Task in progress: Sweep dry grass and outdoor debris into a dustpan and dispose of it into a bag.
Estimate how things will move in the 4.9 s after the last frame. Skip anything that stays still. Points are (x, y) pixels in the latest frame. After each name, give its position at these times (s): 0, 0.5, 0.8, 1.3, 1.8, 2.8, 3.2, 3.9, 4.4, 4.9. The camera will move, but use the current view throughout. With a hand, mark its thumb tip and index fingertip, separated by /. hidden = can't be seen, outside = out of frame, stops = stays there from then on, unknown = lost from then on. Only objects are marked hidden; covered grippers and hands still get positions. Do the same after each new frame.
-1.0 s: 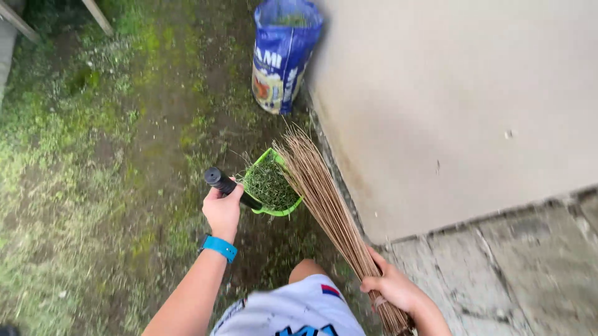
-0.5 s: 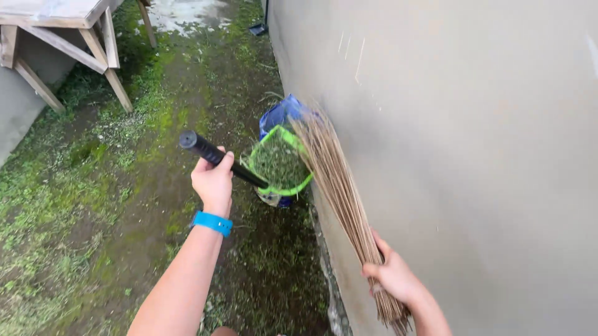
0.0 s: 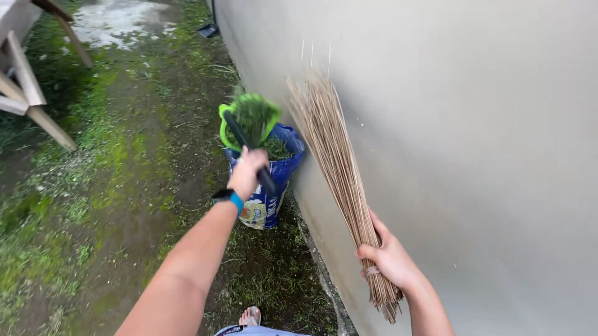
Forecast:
green dustpan with black handle: (247, 128) (252, 117) (253, 112) (250, 92) (165, 242) outside outside hidden outside outside
brown stick broom: (341, 182) (327, 171) (327, 163) (346, 175) (323, 241) outside outside outside outside outside
left hand: (259, 168)/(266, 165) (248, 189)/(255, 179) (248, 192)/(257, 182) (246, 195)/(254, 188) (179, 306)/(173, 302) outside outside unknown
right hand: (357, 252)/(367, 210) (339, 232)/(350, 198) (339, 224)/(350, 189) (362, 240)/(369, 202) (369, 326)/(361, 265) outside outside unknown

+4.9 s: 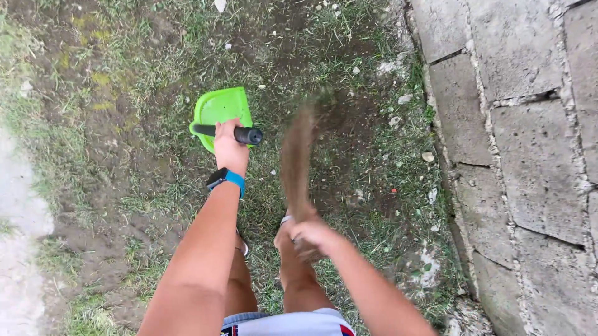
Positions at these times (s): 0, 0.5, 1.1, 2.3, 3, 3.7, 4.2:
green dustpan with black handle: (221, 117) (165, 177) (145, 185) (118, 205) (114, 218) (62, 191) (37, 204)
brown stick broom: (298, 173) (351, 199) (276, 231) (282, 246) (239, 275) (158, 213) (165, 270)
left hand: (238, 138)/(240, 124) (135, 217)/(127, 211) (161, 217)/(153, 211) (76, 217)/(73, 214) (99, 225)/(93, 217) (41, 189)/(27, 181) (6, 207)/outside
right hand: (293, 233)/(291, 220) (350, 253)/(351, 253) (262, 278)/(261, 281) (268, 288)/(274, 285) (223, 313)/(223, 319) (147, 276)/(172, 249) (135, 318)/(147, 316)

